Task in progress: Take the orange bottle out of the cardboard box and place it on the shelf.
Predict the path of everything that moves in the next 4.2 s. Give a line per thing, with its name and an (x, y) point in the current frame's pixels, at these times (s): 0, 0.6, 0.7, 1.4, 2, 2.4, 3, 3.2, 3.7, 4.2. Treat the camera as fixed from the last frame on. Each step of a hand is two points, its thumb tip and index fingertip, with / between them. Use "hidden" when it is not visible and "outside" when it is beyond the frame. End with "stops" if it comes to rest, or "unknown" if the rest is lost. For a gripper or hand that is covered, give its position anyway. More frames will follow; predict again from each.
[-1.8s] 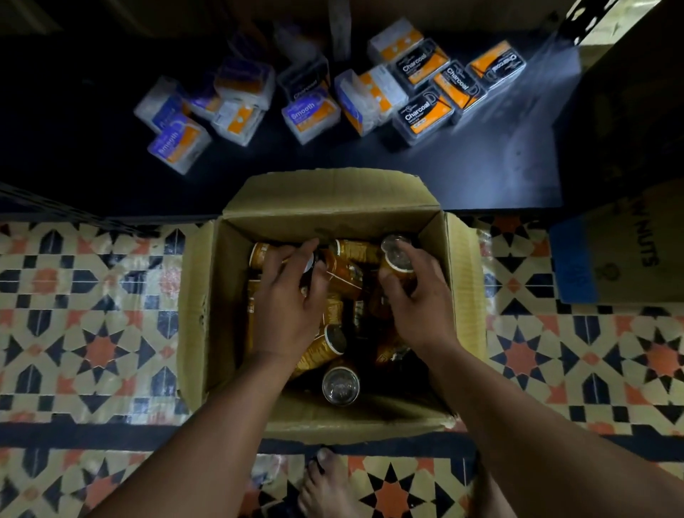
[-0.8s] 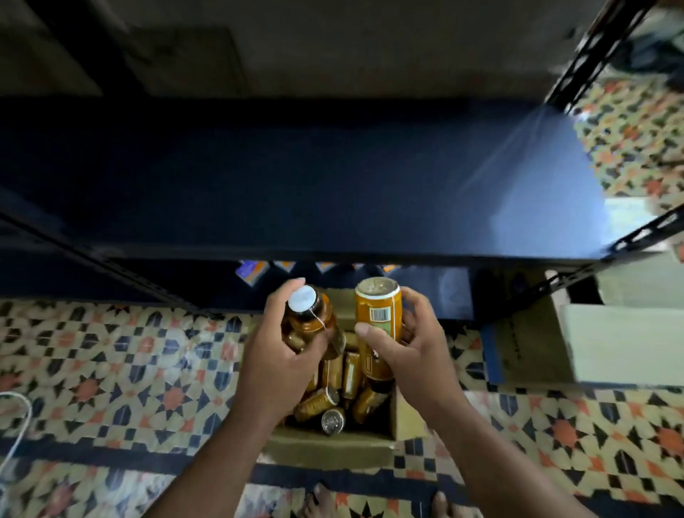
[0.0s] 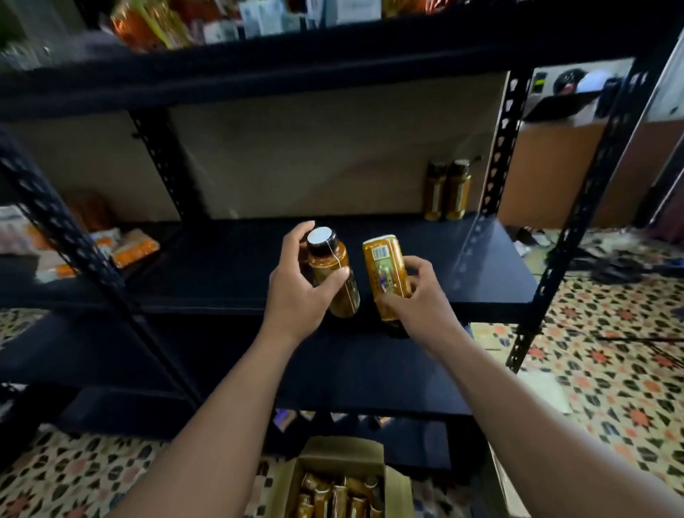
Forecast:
orange Oatside bottle: (332, 272) (328, 253) (330, 250) (344, 241) stops
orange Oatside bottle: (387, 278) (376, 256) (376, 254) (386, 236) (391, 238) stops
left hand: (346, 273)/(318, 226) (342, 256)/(328, 219) (343, 256)/(328, 216) (356, 261)/(325, 212) (354, 269)/(328, 226) (366, 267)/(331, 224) (357, 268)/(324, 225) (364, 266)/(324, 222) (358, 269)/(327, 226) (360, 267)/(332, 229)
right hand: (377, 294)/(398, 260) (376, 265)/(396, 259) (375, 262)/(393, 259) (382, 245)/(411, 224) (381, 261)/(404, 227) (380, 260)/(410, 227) (381, 264)/(409, 228) stops

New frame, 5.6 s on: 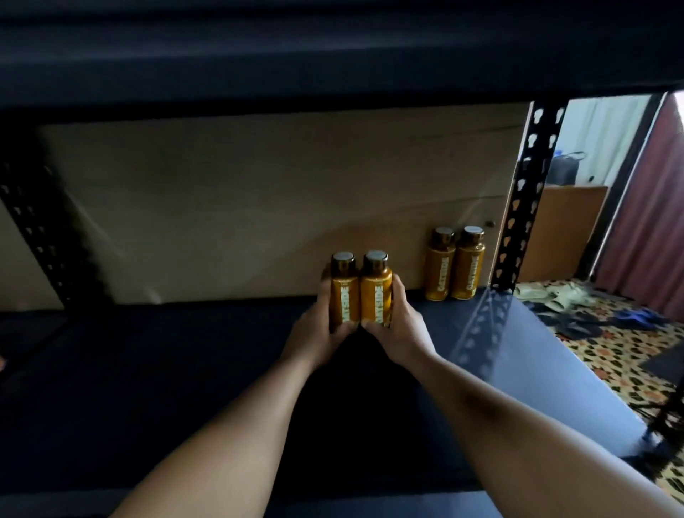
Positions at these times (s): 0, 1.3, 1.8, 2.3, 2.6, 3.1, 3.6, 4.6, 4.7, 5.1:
orange Oatside bottle: (344, 290) (333, 265) stops
orange Oatside bottle: (375, 289) (361, 264) stops
left hand: (355, 320)/(336, 273) (347, 292)/(316, 247) (332, 331)/(310, 297) (324, 451)/(316, 423) outside outside outside outside outside outside
right hand: (364, 323)/(383, 272) (354, 293)/(377, 251) (364, 327)/(381, 297) (366, 459)/(379, 419) outside outside outside outside outside outside

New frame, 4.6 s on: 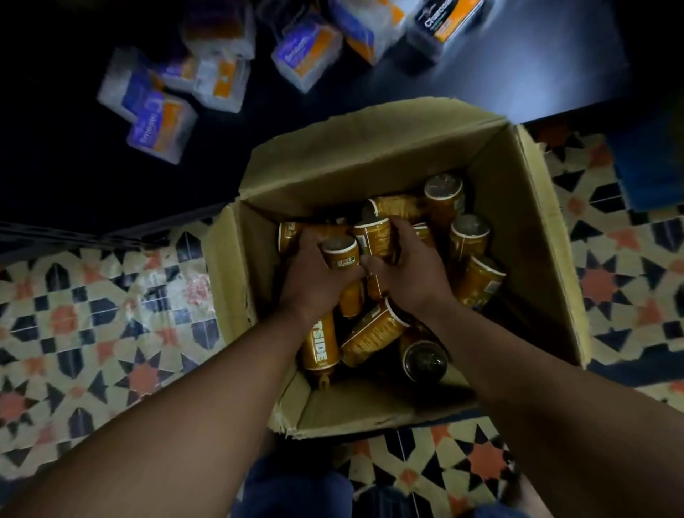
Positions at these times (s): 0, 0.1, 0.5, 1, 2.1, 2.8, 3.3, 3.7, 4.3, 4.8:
orange Oatside bottle: (344, 272) (344, 267) (361, 216) hidden hidden hidden hidden hidden hidden hidden
orange Oatside bottle: (374, 251) (379, 248) (468, 192) hidden hidden hidden hidden hidden hidden hidden
left hand: (366, 269)/(335, 238) (363, 267)/(332, 241) (395, 189)/(343, 126) unknown
right hand: (364, 257)/(385, 217) (369, 259)/(386, 215) (451, 182)/(475, 125) unknown

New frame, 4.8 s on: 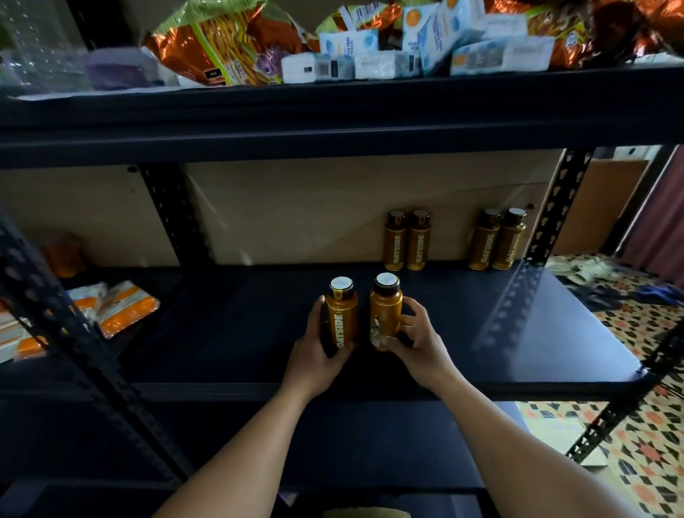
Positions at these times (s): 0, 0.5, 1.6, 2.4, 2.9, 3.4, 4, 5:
orange Oatside bottle: (342, 313) (342, 313) (346, 310) (313, 260) (300, 245) stops
orange Oatside bottle: (386, 310) (384, 310) (378, 309) (338, 258) (326, 246) stops
left hand: (357, 344)/(322, 296) (358, 345)/(323, 294) (360, 342)/(328, 287) (323, 284)/(303, 250) (312, 265)/(289, 229) (311, 262)/(289, 227) (311, 262)/(286, 228) (299, 401)/(299, 374)
right hand: (380, 342)/(402, 297) (373, 344)/(397, 298) (369, 343)/(397, 282) (332, 284)/(352, 240) (320, 268)/(333, 240) (323, 264)/(332, 249) (322, 263)/(333, 247) (332, 399)/(341, 370)

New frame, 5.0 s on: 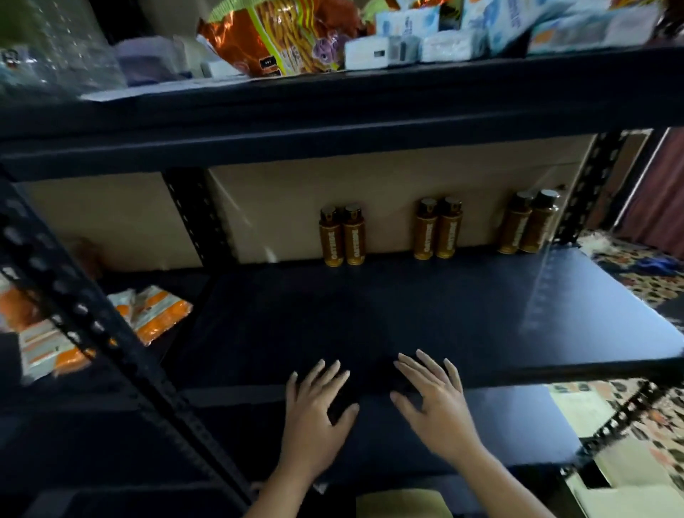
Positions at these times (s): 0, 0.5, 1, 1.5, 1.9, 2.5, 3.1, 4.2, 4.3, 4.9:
orange Oatside bottle: hidden outside outside outside outside outside outside (302, 371) (287, 357) (293, 319)
orange Oatside bottle: hidden outside outside outside outside outside outside (388, 373) (367, 358) (336, 318)
left hand: (358, 398)/(351, 370) outside outside outside outside outside outside/(384, 506) (311, 361)/(294, 318) (301, 349)/(286, 308) (309, 318)/(293, 282)
right hand: (391, 394)/(392, 364) outside outside outside outside outside outside (373, 352)/(390, 307) (355, 339)/(369, 298) (320, 310)/(335, 275)

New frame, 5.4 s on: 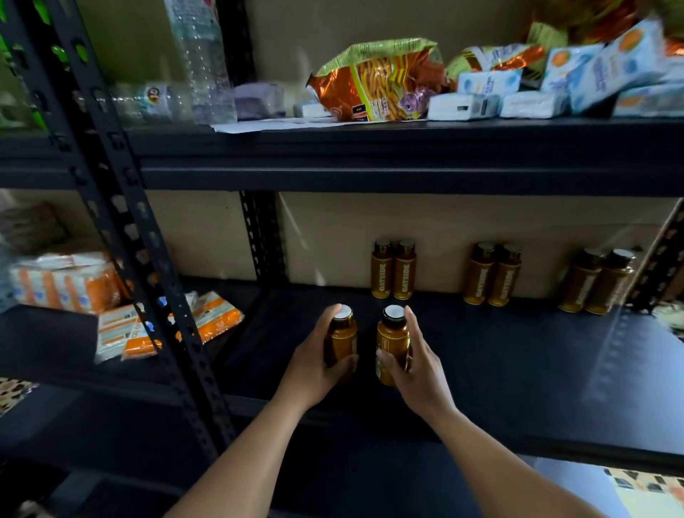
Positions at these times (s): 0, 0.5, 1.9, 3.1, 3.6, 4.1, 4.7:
orange Oatside bottle: (343, 342) (342, 337) (338, 335) (303, 268) stops
orange Oatside bottle: (392, 344) (392, 339) (370, 336) (327, 268) stops
left hand: (358, 358)/(341, 302) (358, 362)/(325, 310) (351, 367)/(322, 307) (315, 284)/(297, 251) (313, 281)/(293, 250) (310, 282)/(293, 251) (308, 304)/(294, 282)
right hand: (378, 352)/(408, 304) (375, 358)/(414, 304) (360, 366)/(387, 308) (321, 287)/(331, 268) (324, 286)/(337, 259) (323, 285)/(336, 258) (326, 302)/(341, 286)

